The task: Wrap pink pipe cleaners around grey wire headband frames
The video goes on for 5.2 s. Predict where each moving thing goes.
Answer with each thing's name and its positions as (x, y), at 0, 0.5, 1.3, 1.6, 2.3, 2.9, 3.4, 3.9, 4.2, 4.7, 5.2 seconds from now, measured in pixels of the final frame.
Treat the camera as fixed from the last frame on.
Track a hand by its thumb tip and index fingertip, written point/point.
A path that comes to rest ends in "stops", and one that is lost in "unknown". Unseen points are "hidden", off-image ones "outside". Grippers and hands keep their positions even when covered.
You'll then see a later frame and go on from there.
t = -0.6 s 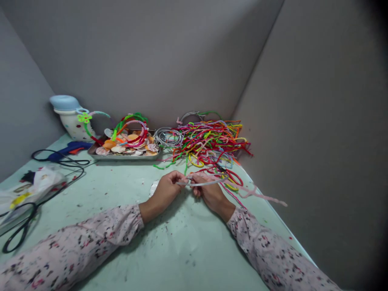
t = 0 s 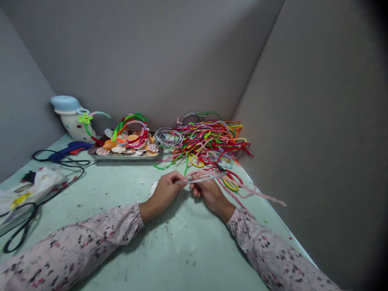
grey wire headband frame: (205, 179) (204, 176) (199, 177) (198, 177) (195, 181) (199, 182) (199, 182) (200, 183) (196, 180) (191, 177) (195, 179)
light pink pipe cleaner: (241, 187) (238, 182) (236, 179) (230, 172) (225, 160) (232, 167) (218, 161) (214, 160) (206, 152) (200, 151) (194, 143)
right hand: (194, 176)/(191, 185) (193, 176)/(190, 187) (193, 174)/(190, 184) (193, 174)/(190, 180) (193, 177)/(190, 177) (189, 185)/(186, 176) (187, 185)/(188, 166) (189, 184)/(192, 162) (191, 183)/(200, 159) (203, 169)/(201, 160) (195, 177)/(193, 178)

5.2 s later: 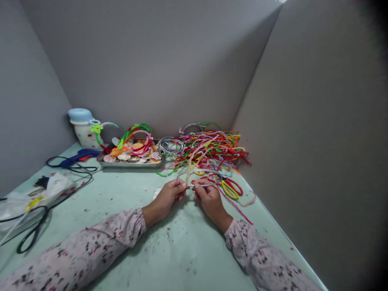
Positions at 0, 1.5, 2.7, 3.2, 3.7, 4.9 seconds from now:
grey wire headband frame: (195, 187) (198, 187) (199, 188) (202, 190) (202, 190) (204, 196)
light pink pipe cleaner: (195, 153) (190, 156) (192, 165) (196, 161) stops
right hand: (196, 184)/(194, 185) (194, 186)/(192, 194) (193, 186)/(192, 193) (198, 181)/(196, 190) stops

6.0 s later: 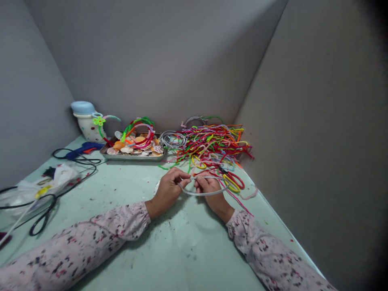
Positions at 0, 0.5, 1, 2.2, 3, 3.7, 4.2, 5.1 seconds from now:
grey wire headband frame: (204, 193) (204, 196) (204, 197) (203, 188) (203, 190) (195, 188) (174, 161) (185, 175)
light pink pipe cleaner: (202, 162) (206, 168) (207, 171) (209, 176) (209, 178) (208, 185) (218, 192) (223, 192)
left hand: (188, 180)/(190, 177) (189, 179)/(190, 177) (189, 179)/(191, 179) (189, 180)/(189, 181) (189, 180)/(189, 183) (188, 176)/(186, 180) (184, 171)/(183, 173) (191, 183)/(191, 184)
right hand: (198, 176)/(197, 182) (198, 175)/(197, 183) (198, 176)/(197, 182) (205, 171)/(203, 172) (204, 171)/(202, 172) (205, 174)/(207, 169) (189, 189)/(185, 191) (201, 174)/(198, 176)

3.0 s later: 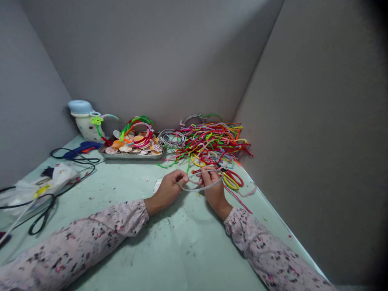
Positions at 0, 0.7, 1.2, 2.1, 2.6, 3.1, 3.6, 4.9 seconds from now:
grey wire headband frame: (202, 188) (194, 186) (173, 159) (183, 173) stops
light pink pipe cleaner: (207, 176) (207, 183) (216, 190) (221, 189) (222, 193) (223, 197) (224, 198) (245, 214)
left hand: (188, 178)/(188, 181) (186, 174)/(185, 179) (182, 169)/(182, 171) (189, 182)/(189, 183) (192, 182)/(191, 184) (189, 181)/(190, 184) (192, 181)/(191, 183) (193, 183)/(191, 187)
right hand: (203, 169)/(200, 171) (204, 172)/(206, 167) (187, 187)/(184, 189) (199, 172)/(197, 175) (201, 171)/(197, 175) (201, 171)/(197, 175) (203, 169)/(200, 169) (198, 173)/(195, 176)

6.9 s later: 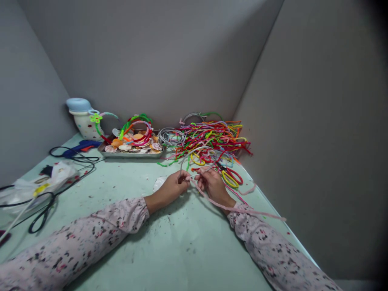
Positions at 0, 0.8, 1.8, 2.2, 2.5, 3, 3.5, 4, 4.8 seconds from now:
grey wire headband frame: (193, 162) (200, 166) (202, 167) (202, 168) (202, 168) (203, 170) (203, 171) (202, 174) (201, 176)
light pink pipe cleaner: (235, 210) (233, 210) (234, 206) (238, 193) (235, 177) (231, 166) (232, 172) (229, 173) (228, 171)
right hand: (201, 169)/(199, 172) (199, 172)/(196, 171) (199, 172)/(194, 170) (199, 172)/(194, 171) (199, 172)/(194, 171) (198, 173)/(194, 171) (198, 173)/(193, 178) (197, 174)/(193, 173) (198, 175)/(193, 173)

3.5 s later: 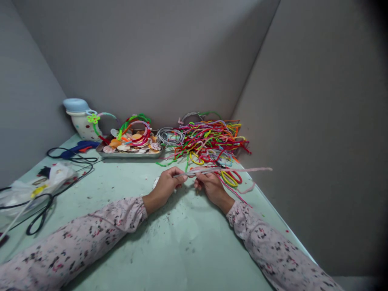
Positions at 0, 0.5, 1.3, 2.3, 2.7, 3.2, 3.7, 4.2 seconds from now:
grey wire headband frame: (201, 171) (201, 173) (199, 175) (199, 177) (199, 177) (195, 179) (190, 176) (188, 171)
light pink pipe cleaner: (230, 171) (227, 172) (226, 170) (228, 171) (223, 170) (213, 169) (205, 158) (207, 155)
left hand: (188, 177)/(184, 178) (189, 177)/(186, 176) (187, 176)/(183, 180) (190, 178)/(188, 181) (191, 179)/(187, 183) (193, 179)/(190, 184) (190, 176)/(190, 178) (189, 174)/(188, 176)
right hand: (197, 172)/(192, 178) (196, 173)/(191, 173) (197, 174)/(192, 172) (196, 178)/(190, 173) (196, 178)/(191, 170) (199, 173)/(196, 160) (199, 175)/(198, 160) (202, 172)/(198, 164)

